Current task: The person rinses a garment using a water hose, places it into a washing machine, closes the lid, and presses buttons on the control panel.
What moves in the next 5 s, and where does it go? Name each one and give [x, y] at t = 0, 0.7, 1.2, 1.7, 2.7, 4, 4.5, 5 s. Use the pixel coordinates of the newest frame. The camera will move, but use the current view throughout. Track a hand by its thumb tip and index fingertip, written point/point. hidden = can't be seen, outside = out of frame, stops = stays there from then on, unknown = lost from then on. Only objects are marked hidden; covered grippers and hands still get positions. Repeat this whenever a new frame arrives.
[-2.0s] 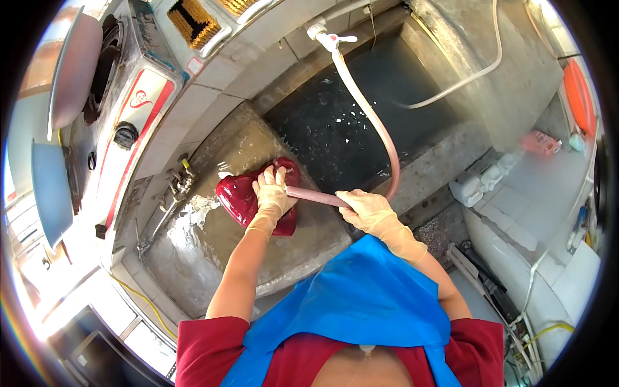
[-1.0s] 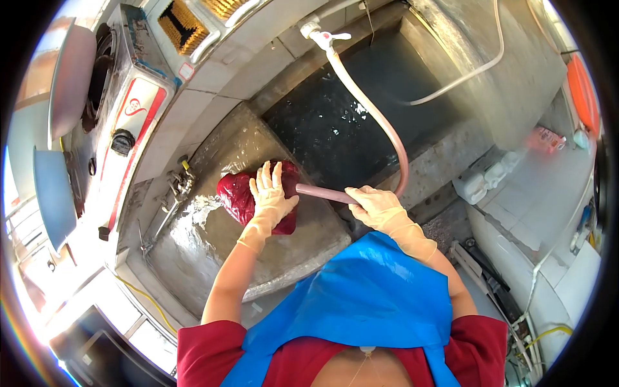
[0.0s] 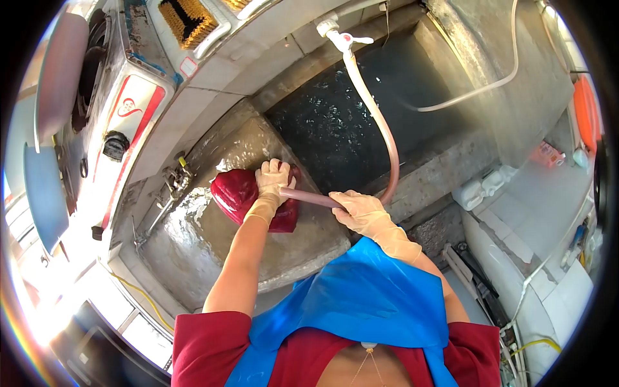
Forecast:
dark red wet garment: [248, 197] [261, 201] [282, 197] [291, 190] [236, 198] [257, 203] [248, 202] [257, 202]
pink water hose: [395, 166] [393, 172] [385, 173] [378, 169] [390, 179] [392, 179] [390, 190] [387, 180]
left hand: [292, 179]/[285, 170] [232, 185]/[219, 183] [301, 218]/[278, 196] [295, 205]/[279, 188] [291, 191]/[264, 156] [253, 176]/[245, 165] [274, 236]/[274, 217] [310, 219]/[302, 191]
right hand: [337, 211]/[333, 196] [338, 222]/[334, 206] [332, 226]/[327, 208] [323, 225]/[319, 207] [336, 228]/[334, 209] [335, 224]/[333, 206] [333, 234]/[330, 216] [330, 230]/[329, 212]

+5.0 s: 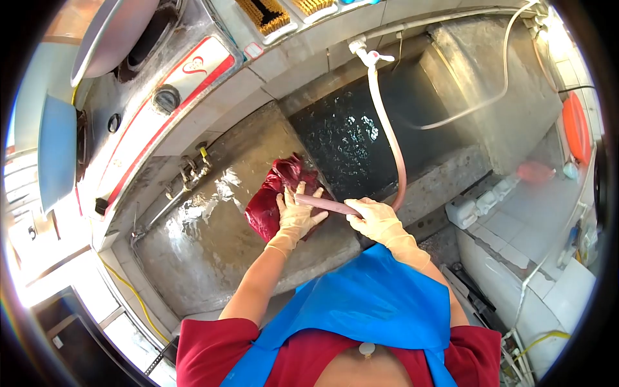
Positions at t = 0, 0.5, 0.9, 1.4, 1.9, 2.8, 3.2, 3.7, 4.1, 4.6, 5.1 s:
dark red wet garment: [276, 196] [275, 204] [277, 206] [277, 206] [301, 210] [263, 242] [269, 191] [249, 219] [269, 196] [270, 193] [272, 186]
pink water hose: [401, 173] [405, 168] [410, 168] [409, 166] [417, 175] [407, 192] [400, 182] [399, 184] [397, 184] [412, 176] [412, 167]
left hand: [326, 216]/[319, 189] [315, 202]/[309, 189] [329, 203]/[310, 170] [306, 181]/[307, 173] [301, 196]/[287, 175] [237, 221]/[227, 223] [293, 214]/[250, 200] [216, 240]/[209, 228] [245, 174]/[228, 171] [325, 207]/[318, 178] [311, 188]/[305, 177]
right hand: [351, 218]/[349, 202] [358, 213]/[354, 199] [364, 209]/[360, 195] [364, 209]/[362, 196] [372, 215]/[368, 201] [361, 227]/[359, 207] [348, 222]/[347, 203] [350, 222]/[348, 205] [348, 227]/[345, 208] [368, 217]/[364, 202] [372, 209]/[368, 194]

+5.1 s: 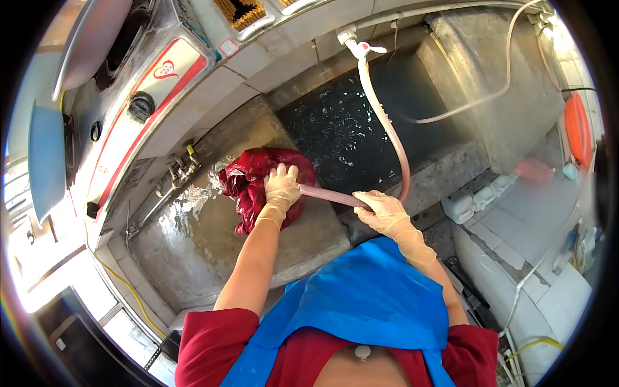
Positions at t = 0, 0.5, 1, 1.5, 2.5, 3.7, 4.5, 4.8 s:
dark red wet garment: [259, 184] [260, 175] [257, 185] [256, 192] [270, 198] [265, 197] [267, 199] [281, 205]
left hand: [299, 186]/[293, 174] [297, 183]/[291, 168] [300, 206]/[305, 173] [298, 197]/[295, 176] [254, 149]/[222, 144] [313, 199]/[307, 188] [313, 187]/[306, 182] [264, 197]/[255, 189]
right hand: [360, 211]/[356, 195] [361, 203]/[358, 190] [361, 205]/[358, 191] [346, 208]/[343, 194] [350, 209]/[347, 196] [344, 212]/[342, 199] [352, 210]/[350, 196] [341, 217]/[338, 201]

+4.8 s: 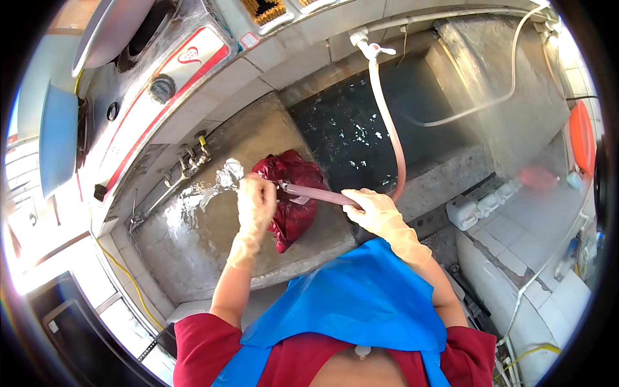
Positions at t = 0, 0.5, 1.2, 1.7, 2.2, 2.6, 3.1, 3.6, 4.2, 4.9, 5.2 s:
dark red wet garment: [289, 196] [282, 200] [285, 195] [280, 183] [272, 201] [276, 184] [273, 177] [278, 170] [280, 173] [280, 168] [280, 166]
pink water hose: [401, 166] [401, 162] [380, 148] [394, 162] [387, 173] [390, 171] [390, 165] [379, 156] [381, 145] [376, 142] [373, 141]
left hand: [273, 188]/[265, 179] [312, 194]/[306, 165] [310, 173]/[301, 169] [292, 210]/[276, 191] [270, 246]/[261, 236] [267, 194]/[253, 163] [311, 193]/[301, 170] [305, 173]/[295, 167] [303, 159]/[276, 128] [305, 171]/[295, 157] [302, 166]/[294, 157]
right hand: [348, 209]/[345, 193] [352, 207]/[352, 191] [321, 196]/[321, 181] [347, 206]/[345, 189] [341, 218]/[340, 202] [344, 214]/[343, 195] [340, 211]/[340, 194] [330, 202]/[329, 187] [339, 188]/[341, 173] [328, 188]/[329, 174] [318, 186]/[317, 170]

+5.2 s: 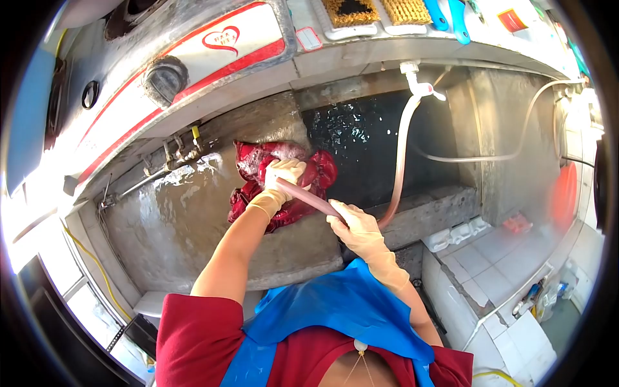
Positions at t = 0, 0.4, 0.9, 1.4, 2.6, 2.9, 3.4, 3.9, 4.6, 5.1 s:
dark red wet garment: [282, 178] [282, 184] [278, 188] [265, 211] [281, 179] [282, 176] [277, 180] [283, 178] [281, 173] [277, 172]
pink water hose: [399, 186] [415, 197] [395, 219] [387, 233] [403, 209] [402, 203] [420, 210] stops
left hand: [307, 183]/[300, 171] [307, 184]/[300, 169] [264, 227]/[227, 211] [235, 255]/[231, 249] [293, 205]/[299, 179] [292, 196]/[294, 181] [309, 213]/[317, 168] [303, 189]/[305, 179] [323, 201]/[330, 179] [320, 192]/[318, 186]
right hand: [332, 220]/[332, 202] [361, 229]/[360, 209] [330, 256]/[325, 238] [330, 263]/[325, 245] [348, 246]/[348, 226] [346, 240]/[346, 220] [367, 237]/[367, 218] [365, 233]/[366, 215] [371, 234]/[371, 217] [370, 229]/[370, 213]

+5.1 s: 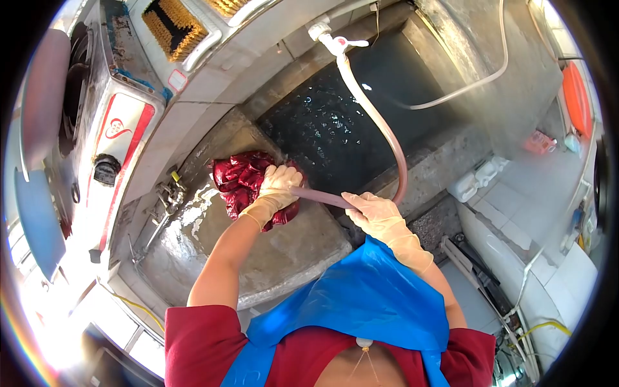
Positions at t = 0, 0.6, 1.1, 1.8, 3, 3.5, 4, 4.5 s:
dark red wet garment: [251, 185] [259, 192] [261, 190] [263, 189] [268, 194] [261, 193] [238, 237] [231, 230]
pink water hose: [402, 168] [376, 168] [357, 166] [355, 156] [374, 157] [382, 174] [377, 194] [378, 202]
left hand: [300, 188]/[295, 183] [235, 168]/[215, 161] [268, 184]/[254, 172] [261, 175]/[251, 163] [271, 163]/[262, 156] [246, 209]/[228, 204] [209, 261]/[197, 253] [230, 240]/[229, 230]
right hand: [350, 212]/[344, 195] [322, 222]/[316, 202] [307, 220]/[300, 200] [307, 206]/[303, 187] [322, 210]/[318, 190] [328, 226]/[323, 207] [323, 238]/[320, 216] [324, 249]/[319, 228]

